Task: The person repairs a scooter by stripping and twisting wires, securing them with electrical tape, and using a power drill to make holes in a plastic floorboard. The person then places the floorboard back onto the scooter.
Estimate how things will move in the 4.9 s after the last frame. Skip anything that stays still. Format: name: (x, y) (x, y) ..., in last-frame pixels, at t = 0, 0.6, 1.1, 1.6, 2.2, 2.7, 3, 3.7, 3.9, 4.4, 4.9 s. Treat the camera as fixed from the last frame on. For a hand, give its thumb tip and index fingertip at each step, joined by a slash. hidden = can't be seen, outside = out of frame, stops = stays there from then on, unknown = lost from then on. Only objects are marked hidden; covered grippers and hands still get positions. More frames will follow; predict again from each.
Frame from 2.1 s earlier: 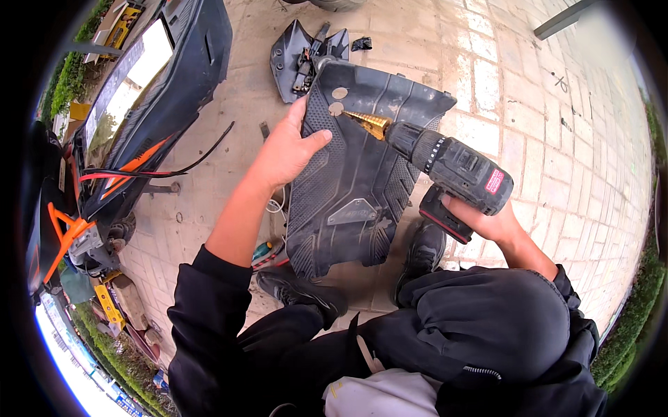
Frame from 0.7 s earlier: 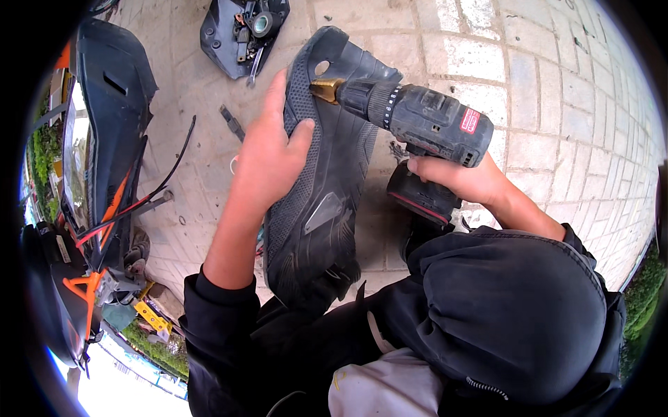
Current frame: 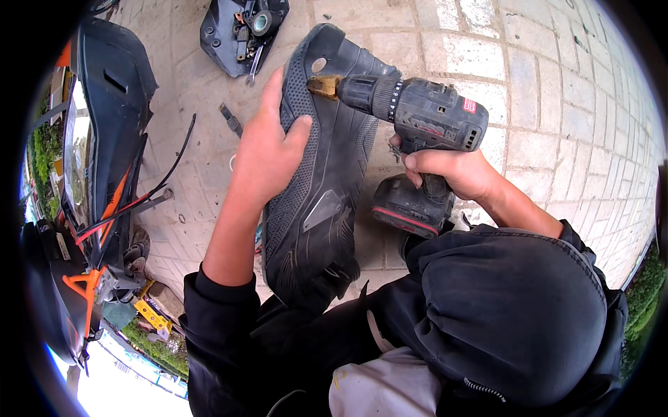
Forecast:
right hand: (411, 162)/(398, 140) (410, 164)/(402, 150) (414, 165)/(406, 151) (409, 174)/(401, 157) (408, 178)/(399, 160) (409, 179)/(400, 159) (409, 180)/(400, 161) (409, 179)/(403, 165) (406, 179)/(402, 163) (410, 177)/(401, 156) (407, 181)/(399, 157)

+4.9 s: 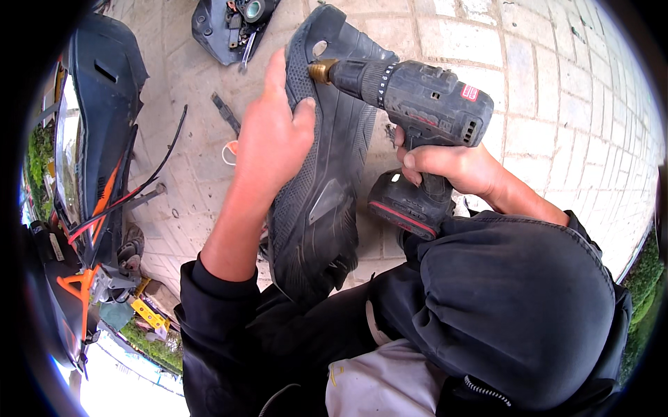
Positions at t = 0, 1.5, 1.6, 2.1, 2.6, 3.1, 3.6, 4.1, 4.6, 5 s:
black plastic scooter floorboard: (325, 154) (334, 150) (333, 151) (328, 147) (322, 134) (318, 158) (320, 164) stops
cordless drill with step bit: (426, 102) (431, 99) (430, 98) (446, 102) (461, 115) (443, 118) (421, 122) (423, 129) stops
left hand: (305, 99)/(275, 51) (312, 94)/(280, 46) (311, 94)/(280, 46) (303, 93)/(273, 47) (298, 71)/(301, 60) (313, 97)/(306, 73) (313, 108)/(294, 63) (314, 113)/(301, 73) (315, 113)/(299, 73) (319, 111)/(305, 73)
right hand: (407, 162)/(398, 138) (415, 157)/(404, 134) (415, 157)/(404, 134) (428, 157)/(414, 129) (444, 159)/(437, 130) (440, 157)/(434, 127) (413, 157)/(409, 114) (413, 155)/(407, 123) stops

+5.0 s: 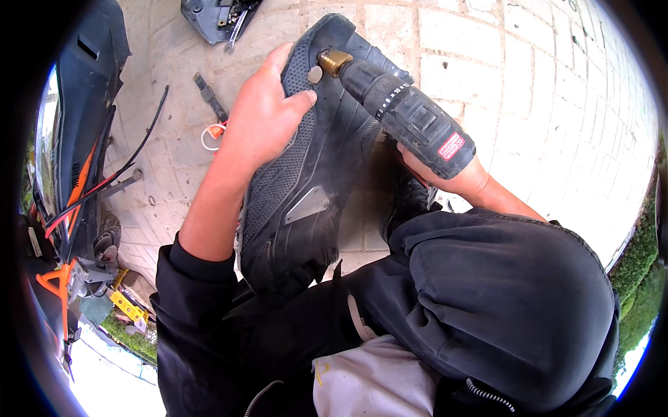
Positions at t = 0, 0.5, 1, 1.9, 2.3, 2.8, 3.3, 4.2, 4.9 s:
black plastic scooter floorboard: (311, 154) (315, 155) (315, 153) (314, 152) (313, 150) (365, 35) (520, 48) (328, 13) (324, 32)
cordless drill with step bit: (417, 123) (413, 123) (414, 123) (416, 122) (422, 127) (592, 150) (625, 150) (435, 146) (399, 146)
left hand: (308, 95)/(297, 55) (309, 93)/(298, 54) (309, 92)/(295, 49) (310, 91)/(299, 49) (313, 90)/(303, 48) (307, 71)/(337, 2) (403, 39)/(468, 26) (305, 4)/outside (294, 7)/outside
right hand: (403, 150)/(398, 116) (400, 153)/(396, 123) (401, 155)/(396, 125) (402, 155)/(397, 124) (411, 159)/(406, 128) (572, 185)/(562, 130) (606, 177)/(597, 112) (428, 176)/(416, 134) (389, 168)/(377, 128)

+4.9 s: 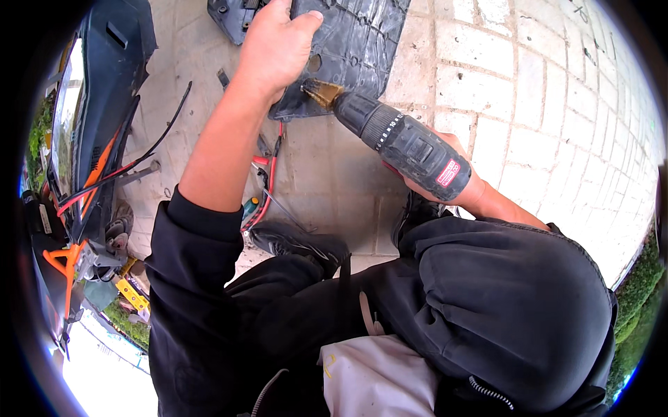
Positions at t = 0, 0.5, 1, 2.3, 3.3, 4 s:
black plastic scooter floorboard: (347, 40) (346, 41) (344, 41) (349, 41) (349, 41) (350, 19)
cordless drill with step bit: (413, 151) (414, 151) (412, 147) (408, 155) (396, 161) (505, 124)
left hand: (319, 14)/outside (317, 16)/outside (316, 15)/outside (321, 14)/outside (318, 12)/outside (307, 86)/(309, 73)
right hand: (403, 172)/(394, 133) (402, 170)/(394, 134) (400, 166)/(394, 129) (399, 173)/(393, 132) (393, 182)/(384, 131) (508, 148)/(515, 112)

